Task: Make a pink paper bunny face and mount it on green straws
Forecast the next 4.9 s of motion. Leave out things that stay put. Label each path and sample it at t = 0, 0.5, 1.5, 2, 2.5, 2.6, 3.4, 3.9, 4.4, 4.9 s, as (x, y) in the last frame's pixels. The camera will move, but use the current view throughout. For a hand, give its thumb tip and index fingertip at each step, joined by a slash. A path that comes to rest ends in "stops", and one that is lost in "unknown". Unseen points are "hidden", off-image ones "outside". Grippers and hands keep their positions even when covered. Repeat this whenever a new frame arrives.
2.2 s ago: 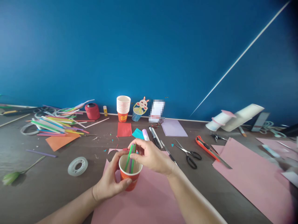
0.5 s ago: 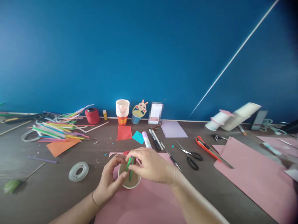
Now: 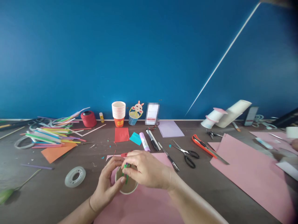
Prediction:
green straw bundle: (126, 174) (121, 177) (114, 164) (116, 156) (119, 154) (120, 154) (123, 155) stops
pink paper bunny face: hidden (132, 159) (136, 160) (135, 158) (136, 156) (136, 156) (131, 139) (130, 141) (128, 138) (128, 139)
left hand: (125, 177)/(128, 166) (121, 174)/(122, 174) (119, 146)/(123, 147) (118, 146)/(121, 148) (121, 147)/(125, 148) (121, 147)/(125, 147) (127, 146)/(128, 140) (128, 145)/(130, 142) (126, 142)/(127, 142) (130, 145)/(129, 142)
right hand: (125, 169)/(124, 173) (140, 142)/(139, 143) (137, 164)/(136, 153) (136, 162)/(135, 147) (137, 158)/(137, 146) (137, 157)/(136, 145) (135, 136)/(137, 138) (133, 138)/(136, 140) (129, 142)/(129, 143) (131, 140)/(132, 144)

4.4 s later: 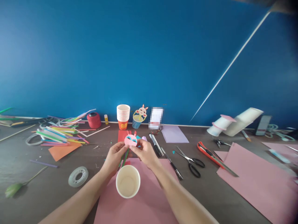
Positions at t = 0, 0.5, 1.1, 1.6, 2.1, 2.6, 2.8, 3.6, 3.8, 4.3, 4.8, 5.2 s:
left hand: (130, 145)/(130, 145) (133, 149)/(132, 145) (134, 150)/(134, 144) (131, 145)/(132, 144) (130, 146)/(131, 147) (130, 146)/(132, 145) (130, 146)/(131, 146) (129, 146)/(130, 145) (130, 148)/(131, 145) stops

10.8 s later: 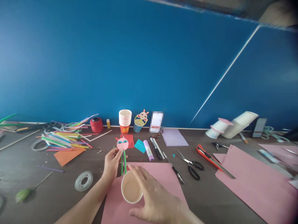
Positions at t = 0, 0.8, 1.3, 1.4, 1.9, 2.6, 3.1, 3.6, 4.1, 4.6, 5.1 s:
red paper cup: (132, 187) (169, 139) (116, 137) (111, 136) stops
green straw bundle: (124, 163) (131, 170) (120, 206) (120, 207) (124, 198) (136, 201) (132, 194) (133, 196) (139, 195) (138, 195) (138, 198)
pink paper bunny face: (122, 144) (131, 147) (121, 174) (121, 174) (123, 166) (137, 170) (141, 166) (142, 170) stops
left hand: (123, 149)/(123, 149) (131, 153)/(132, 154) (122, 181)/(123, 185) (121, 182)/(122, 187) (124, 173)/(125, 177) (137, 182)/(138, 176) (135, 178)/(135, 173) (135, 177)/(136, 179) (139, 186)/(141, 182) (138, 184)/(139, 187) (140, 185)/(141, 188)
right hand: (135, 214)/(131, 165) (166, 140)/(179, 128) (113, 142)/(123, 122) (107, 142)/(117, 122) (133, 153)/(133, 148) (137, 173)/(137, 177) (143, 168)/(145, 175) (144, 171)/(146, 176) (142, 181)/(141, 182) (142, 185)/(142, 186) (144, 186)/(144, 186)

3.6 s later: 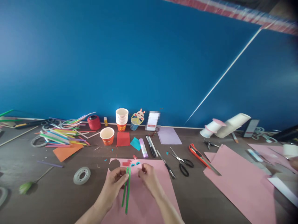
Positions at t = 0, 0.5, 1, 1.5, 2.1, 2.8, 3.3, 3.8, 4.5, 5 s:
green straw bundle: (126, 190) (131, 190) (130, 190) (130, 193) (132, 190) (126, 203) (123, 198) (123, 195) (128, 200) (126, 202)
left hand: (129, 173)/(130, 175) (132, 182)/(134, 178) (130, 180)/(132, 183) (132, 181)/(134, 183) (130, 170)/(131, 171) (129, 184)/(130, 186) (123, 179)/(125, 177) (124, 178)/(126, 173) (133, 180)/(135, 174) (134, 180)/(136, 176)
right hand: (138, 168)/(140, 172) (134, 178)/(134, 178) (134, 182)/(134, 182) (137, 182)/(136, 182) (132, 176)/(134, 178) (126, 188)/(129, 195) (138, 172)/(139, 166) (138, 170)/(137, 165) (130, 167)/(131, 169) (130, 169)/(132, 171)

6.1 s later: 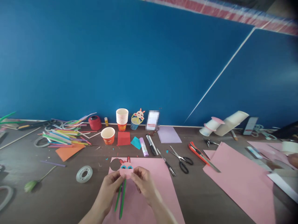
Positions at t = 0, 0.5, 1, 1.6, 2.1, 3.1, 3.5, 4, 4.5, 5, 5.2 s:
green straw bundle: (121, 197) (126, 197) (127, 197) (126, 196) (119, 191) (118, 191) (118, 193) (114, 199) (138, 221) outside outside
pink paper bunny face: (127, 170) (129, 170) (130, 169) (129, 169) (134, 172) (134, 172) (132, 173) stops
purple glue stick: (144, 147) (144, 147) (144, 147) (144, 147) (144, 147) (144, 147) (143, 147) (137, 178) (145, 190) (156, 162) (140, 167)
purple glue stick cap: hidden hidden hidden hidden hidden hidden hidden (129, 186) (137, 203) (125, 208) (131, 212)
left hand: (127, 175)/(129, 175) (132, 176)/(132, 176) (133, 178)/(133, 173) (130, 175)/(130, 178) (124, 174)/(124, 170) (122, 173)/(122, 173) (121, 173)/(121, 173) (116, 178)/(118, 177) outside/(139, 219) outside outside
right hand: (130, 172)/(133, 177) (133, 170)/(136, 177) (133, 169)/(136, 175) (133, 169)/(137, 176) (139, 169)/(142, 175) (143, 175)/(138, 175) (145, 159)/(145, 153) (142, 170)/(140, 173) (142, 180)/(142, 191) (156, 155)/(155, 161) (136, 166)/(137, 170)

